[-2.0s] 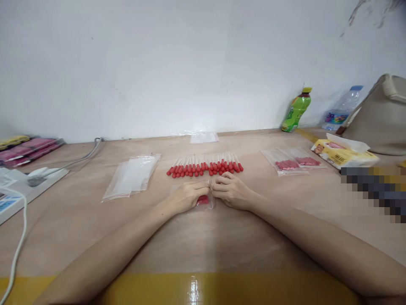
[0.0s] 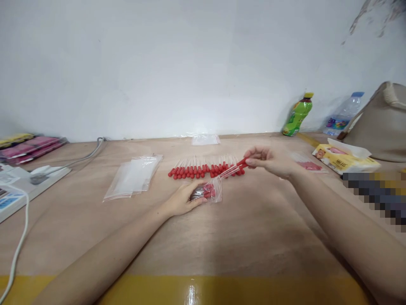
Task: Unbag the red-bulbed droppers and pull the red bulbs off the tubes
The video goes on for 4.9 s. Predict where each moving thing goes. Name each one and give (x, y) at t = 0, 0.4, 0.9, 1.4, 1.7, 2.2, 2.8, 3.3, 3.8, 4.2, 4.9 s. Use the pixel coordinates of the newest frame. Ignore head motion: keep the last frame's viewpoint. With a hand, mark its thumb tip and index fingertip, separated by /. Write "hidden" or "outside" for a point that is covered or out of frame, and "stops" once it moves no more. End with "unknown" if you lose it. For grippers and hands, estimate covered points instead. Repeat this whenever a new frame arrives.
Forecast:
clear zip bag: (204, 192) (204, 192) (204, 193) (204, 193) (205, 193) (205, 193) (204, 192) (204, 193) (204, 196) (205, 200) (201, 204)
bunch of red-bulbed droppers: (236, 167) (215, 150) (209, 165) hidden hidden hidden hidden hidden hidden hidden hidden
bunch of red-bulbed droppers: hidden hidden hidden hidden (208, 189) (214, 186) (246, 153) (233, 167) hidden hidden hidden
red-bulbed dropper: hidden hidden hidden hidden hidden hidden (207, 197) (207, 197) (209, 197) (223, 190) (240, 163)
left hand: (206, 200)/(208, 183) (206, 200)/(208, 183) (206, 200)/(209, 185) (207, 201)/(210, 184) (207, 202)/(210, 183) (207, 201)/(209, 182) (206, 200)/(209, 182) (206, 200)/(209, 182) (207, 205)/(211, 184) (206, 210)/(214, 189) (200, 189)/(199, 188)
right hand: (246, 162)/(245, 159) (219, 154)/(214, 154) (208, 165)/(205, 165) (218, 190)/(215, 188) (211, 199)/(212, 189) (217, 188)/(219, 184) (248, 157)/(245, 153) (233, 167)/(230, 164) (215, 197)/(213, 193) (231, 187)/(233, 184) (241, 166)/(244, 166)

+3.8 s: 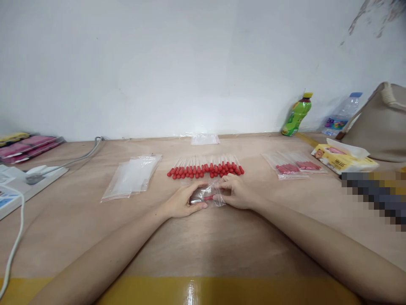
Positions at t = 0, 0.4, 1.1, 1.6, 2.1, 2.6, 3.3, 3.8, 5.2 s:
clear zip bag: (204, 196) (204, 200) (201, 204) (200, 205) (132, 165) (144, 194) stops
clear zip bag: (284, 165) (284, 165) (284, 165) (285, 164) (282, 162) (204, 196) (208, 201) (205, 202) (195, 215)
red-bulbed dropper: (208, 197) (222, 190) (240, 163) hidden hidden hidden hidden hidden hidden
left hand: (207, 205)/(211, 184) (205, 210)/(213, 189) (199, 189)/(198, 188) (197, 190)/(192, 192) (135, 159)/(125, 157) (181, 171)/(180, 167) (207, 204)/(212, 190) (212, 199)/(220, 192) (207, 201)/(208, 207)
right hand: (214, 197)/(212, 193) (231, 187)/(233, 184) (241, 165)/(243, 166) (271, 163)/(276, 159) (277, 158)/(276, 156) (214, 204)/(206, 204) (226, 192)/(223, 193) (223, 199)/(219, 199) (215, 202)/(218, 206)

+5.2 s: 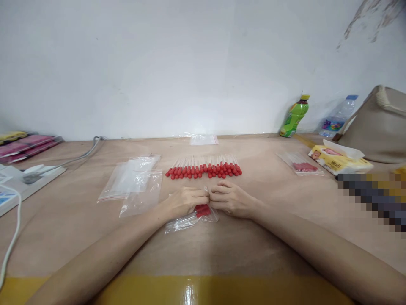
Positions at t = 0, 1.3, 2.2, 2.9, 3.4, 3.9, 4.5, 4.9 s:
clear zip bag: (192, 215) (190, 210) (198, 199) (198, 198) (199, 197) (195, 198) stops
bunch of red-bulbed droppers: hidden hidden hidden (201, 195) (221, 182) (220, 153) (210, 154) (200, 165)
left hand: (205, 201)/(205, 207) (199, 198)/(204, 204) (199, 212)/(200, 184) (198, 208)/(200, 187) (197, 209)/(199, 188) (158, 177)/(151, 175) (140, 187)/(125, 186) (141, 193)/(131, 188)
right hand: (212, 202)/(215, 206) (217, 205)/(215, 207) (210, 199)/(214, 199) (204, 199)/(205, 194) (229, 179)/(227, 177) (222, 154)/(220, 152) (209, 155)/(207, 155) (196, 170)/(200, 168)

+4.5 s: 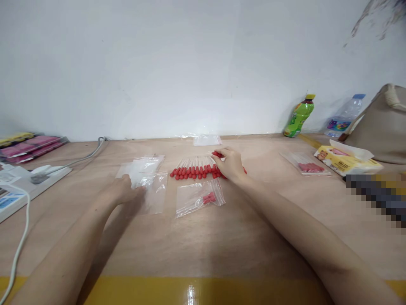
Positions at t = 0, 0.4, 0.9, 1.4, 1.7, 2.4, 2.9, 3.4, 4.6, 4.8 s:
clear zip bag: (150, 194) (149, 194) (132, 175) (150, 181) (150, 181) (150, 181) (150, 181) (150, 181) (131, 181) (125, 186)
bunch of red-bulbed droppers: (215, 154) (204, 166) hidden hidden hidden hidden hidden hidden hidden hidden
bunch of red-bulbed droppers: (204, 201) (204, 201) (204, 201) (205, 201) (204, 203) (235, 180) (211, 157) (205, 166) hidden hidden
left hand: (145, 187)/(131, 186) (146, 193)/(136, 188) (131, 164)/(121, 166) (203, 204)/(208, 190) (203, 207)/(208, 189) (202, 214)/(214, 202) (203, 214)/(215, 203) (203, 214)/(215, 203) (134, 169)/(126, 164) (175, 177)/(176, 177)
right hand: (214, 155)/(212, 155) (200, 170)/(204, 168) (228, 185)/(227, 186) (218, 200)/(214, 195) (216, 205)/(216, 199) (244, 171)/(244, 168) (210, 158)/(209, 157) (204, 170)/(208, 167) (244, 181)/(246, 185) (265, 168)/(267, 168)

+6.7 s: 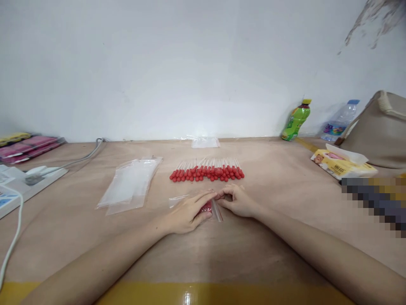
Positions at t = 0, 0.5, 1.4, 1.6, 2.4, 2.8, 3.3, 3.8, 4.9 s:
clear zip bag: (200, 208) (197, 207) (197, 213) (197, 214) (215, 215) (212, 199) (214, 198) (212, 198) (213, 193)
bunch of red-bulbed droppers: hidden hidden hidden hidden (211, 207) (208, 196) (209, 196) (205, 195) (195, 185)
left hand: (210, 213)/(218, 194) (209, 218)/(215, 192) (210, 203)/(211, 206) (209, 203)/(212, 207) (195, 192)/(193, 198) (199, 195)/(197, 195) (205, 197)/(202, 197) (203, 199)/(202, 197) (193, 189)/(196, 184)
right hand: (219, 200)/(215, 200) (216, 209)/(218, 203) (218, 200)/(215, 206) (217, 201)/(215, 207) (217, 218)/(224, 207) (221, 208)/(219, 195) (222, 205)/(219, 194) (220, 203)/(218, 192) (221, 200)/(217, 191)

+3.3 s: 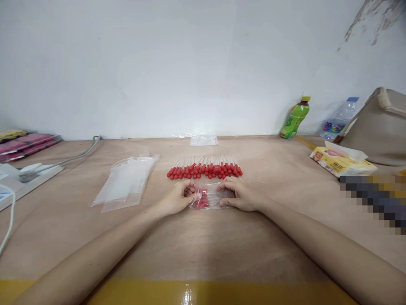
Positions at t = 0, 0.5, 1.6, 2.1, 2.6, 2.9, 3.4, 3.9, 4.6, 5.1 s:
bunch of red-bulbed droppers: (206, 194) (202, 193) (193, 183) (157, 154) (183, 166) (182, 167) hidden hidden hidden hidden
bunch of red-bulbed droppers: hidden hidden (204, 195) (200, 194) (200, 194) (200, 194) (200, 194) (202, 195) (174, 176) (172, 163)
left hand: (203, 195)/(199, 195) (200, 197)/(200, 195) (191, 187)/(193, 182) (156, 153)/(157, 150) (185, 167)/(188, 163) (191, 176)/(189, 161) (191, 194)/(192, 193) (203, 201)/(204, 194) (168, 179)/(169, 175) (170, 165)/(174, 165)

